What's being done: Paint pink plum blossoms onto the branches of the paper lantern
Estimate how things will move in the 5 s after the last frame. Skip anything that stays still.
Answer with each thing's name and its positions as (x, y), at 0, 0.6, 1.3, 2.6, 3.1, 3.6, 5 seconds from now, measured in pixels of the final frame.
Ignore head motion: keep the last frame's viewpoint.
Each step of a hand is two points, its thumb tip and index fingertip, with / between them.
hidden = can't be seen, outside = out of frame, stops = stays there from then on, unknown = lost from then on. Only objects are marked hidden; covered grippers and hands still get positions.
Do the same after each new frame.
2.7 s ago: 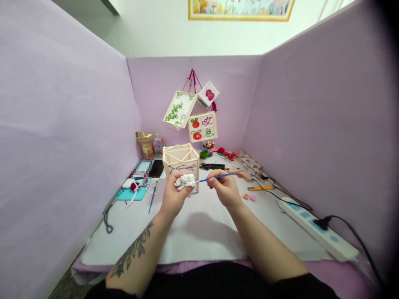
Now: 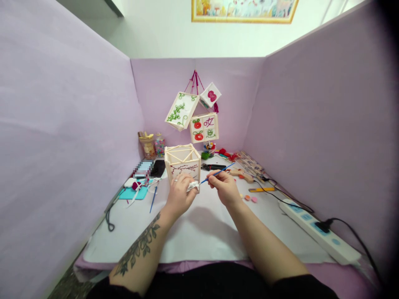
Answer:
blue paintbrush: (215, 174) (215, 175) (214, 174) (226, 170) (220, 173) (218, 176) (216, 175)
right hand: (208, 176)/(208, 177) (208, 177)/(208, 177) (208, 174)/(209, 177) (222, 167)/(221, 170) (217, 172)/(216, 173) (211, 177)/(210, 178) (211, 176)/(211, 177)

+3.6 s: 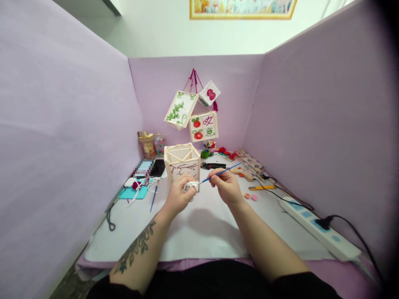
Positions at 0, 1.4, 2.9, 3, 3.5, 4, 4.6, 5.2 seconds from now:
right hand: (210, 176)/(209, 177) (210, 175)/(211, 175) (210, 176)/(211, 177) (210, 176)/(210, 177) (216, 172)/(215, 173) (215, 172)/(214, 173) (219, 169)/(219, 171) (215, 171)/(216, 174)

